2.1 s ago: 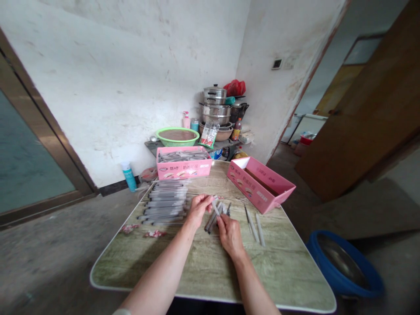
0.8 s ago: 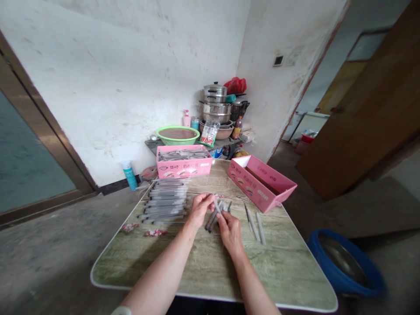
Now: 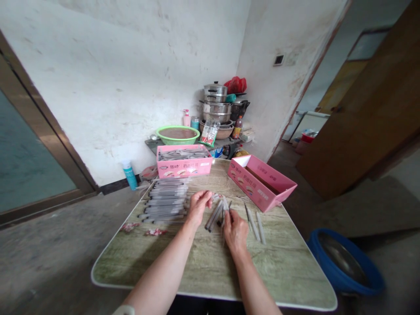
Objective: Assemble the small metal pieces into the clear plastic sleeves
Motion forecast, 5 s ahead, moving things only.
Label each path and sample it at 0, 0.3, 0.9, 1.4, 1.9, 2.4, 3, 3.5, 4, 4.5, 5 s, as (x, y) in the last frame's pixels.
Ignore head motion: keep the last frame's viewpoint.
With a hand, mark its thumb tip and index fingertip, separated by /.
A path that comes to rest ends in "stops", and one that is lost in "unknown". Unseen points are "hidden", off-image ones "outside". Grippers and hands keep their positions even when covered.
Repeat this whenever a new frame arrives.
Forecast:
clear plastic pen sleeve: (226, 207) (241, 218) (238, 215) stops
clear plastic pen sleeve: (215, 218) (214, 213) (214, 205) (214, 198) stops
left hand: (212, 192)/(213, 196) (223, 210)/(222, 211) unknown
right hand: (227, 213)/(225, 217) (244, 218)/(245, 222) (242, 212)/(241, 216) (227, 212)/(225, 223) (221, 213)/(217, 222) (221, 212)/(218, 221) (220, 214)/(220, 225) stops

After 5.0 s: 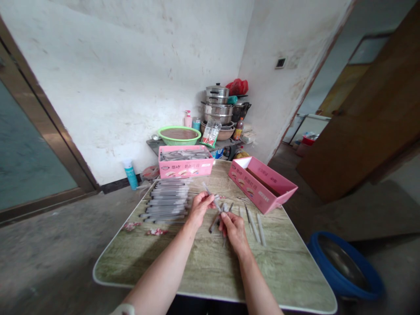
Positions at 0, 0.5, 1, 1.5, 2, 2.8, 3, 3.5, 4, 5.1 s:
clear plastic pen sleeve: (213, 199) (214, 199) (213, 200) (214, 201) (216, 203) (220, 208) (221, 211) (220, 211) (217, 210) (217, 210)
right hand: (222, 214)/(221, 225) (221, 214)/(222, 226) (230, 214)/(230, 220) (232, 214)/(230, 214) (233, 221)/(233, 225) (225, 214)/(220, 223) (226, 214)/(219, 223) (224, 213)/(218, 223) (220, 215)/(218, 225) (220, 216)/(219, 225)

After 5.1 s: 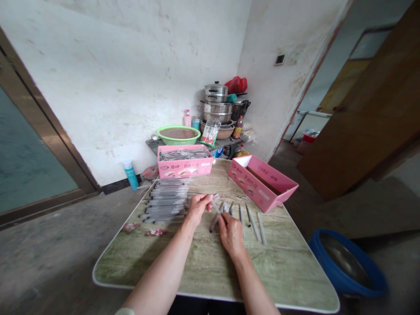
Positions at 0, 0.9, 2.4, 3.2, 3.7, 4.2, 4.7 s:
clear plastic pen sleeve: (217, 209) (219, 210) (225, 210) (262, 219) (264, 228) stops
clear pen sleeve with dark tip: (215, 220) (215, 220) (215, 220) (215, 218) (217, 202) (214, 200) (213, 202)
left hand: (214, 195)/(216, 200) (217, 196)/(218, 201) (210, 192)/(210, 199) (221, 214)/(220, 214) (219, 199)/(218, 201) (214, 194)/(216, 195) (214, 196)/(214, 200)
right hand: (220, 216)/(219, 225) (221, 214)/(218, 224) (226, 214)/(225, 219) (267, 221)/(269, 220) (232, 211)/(229, 218) (220, 215)/(219, 227) (220, 215)/(222, 224)

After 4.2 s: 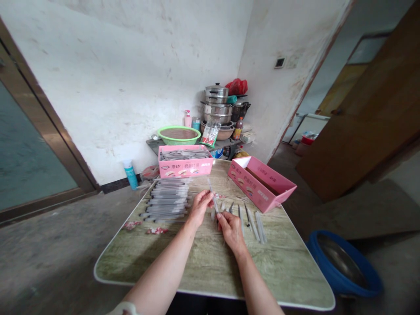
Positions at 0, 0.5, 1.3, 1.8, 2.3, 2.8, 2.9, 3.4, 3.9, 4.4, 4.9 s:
clear pen sleeve with dark tip: (214, 199) (213, 201) (212, 202) (212, 201) (212, 201) (213, 201) (212, 201) (225, 211) (248, 214) (251, 218) (255, 222)
left hand: (213, 194)/(215, 195) (214, 195)/(213, 200) (214, 195)/(213, 200) (214, 195)/(213, 199) (214, 195)/(213, 200) (214, 195)/(213, 200) (214, 195)/(213, 199) (210, 193)/(210, 197) (202, 189)/(203, 192) (219, 200)/(218, 205) (219, 201)/(222, 205)
right hand: (219, 214)/(218, 226) (219, 214)/(221, 223) (218, 214)/(220, 221) (219, 213)/(219, 224) (218, 214)/(220, 222) (218, 214)/(221, 222) (219, 213)/(219, 222) (228, 213)/(228, 218) (252, 211)/(249, 214) (237, 212)/(236, 219) (251, 216)/(254, 218)

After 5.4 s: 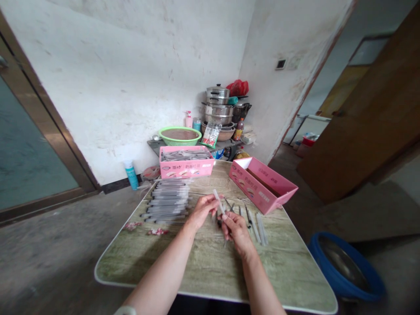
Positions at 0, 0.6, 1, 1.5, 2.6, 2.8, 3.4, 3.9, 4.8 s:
clear plastic pen sleeve: (220, 205) (218, 210) (218, 210) (219, 211) (231, 209) (237, 210) (238, 209) (242, 210) (232, 211)
thin metal-tipped pen refill: hidden hidden hidden hidden hidden hidden (223, 212) (221, 207) (210, 198)
left hand: (220, 201)/(223, 201) (216, 197)/(218, 201) (215, 197)/(218, 201) (216, 197)/(219, 202) (216, 200)/(215, 207) (215, 204)/(212, 210) (225, 206)/(227, 210) (224, 206)/(225, 210) (214, 195)/(216, 196)
right hand: (224, 215)/(219, 221) (221, 215)/(219, 225) (223, 213)/(216, 222) (224, 213)/(216, 221) (232, 213)/(230, 218) (237, 212)/(235, 218) (238, 211)/(234, 216) (238, 213)/(239, 218) (228, 212)/(226, 221)

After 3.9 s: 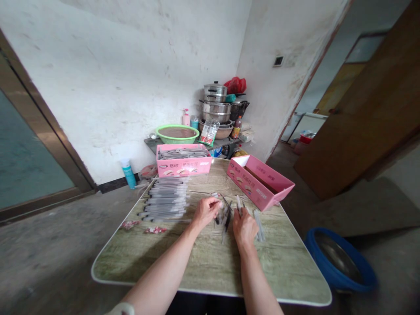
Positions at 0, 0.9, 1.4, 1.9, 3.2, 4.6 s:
clear plastic pen sleeve: (239, 207) (229, 208) (238, 210) hidden (226, 208) (208, 195)
thin metal-tipped pen refill: (219, 205) (207, 195) (215, 211) (217, 222) (212, 223) hidden
left hand: (222, 203)/(222, 207) (211, 192)/(213, 194) (219, 202)/(222, 202) (224, 220)/(223, 223) (226, 211)/(227, 202) (213, 194)/(212, 194)
right hand: (235, 210)/(237, 215) (226, 209)/(223, 218) (238, 206)/(232, 207) unknown

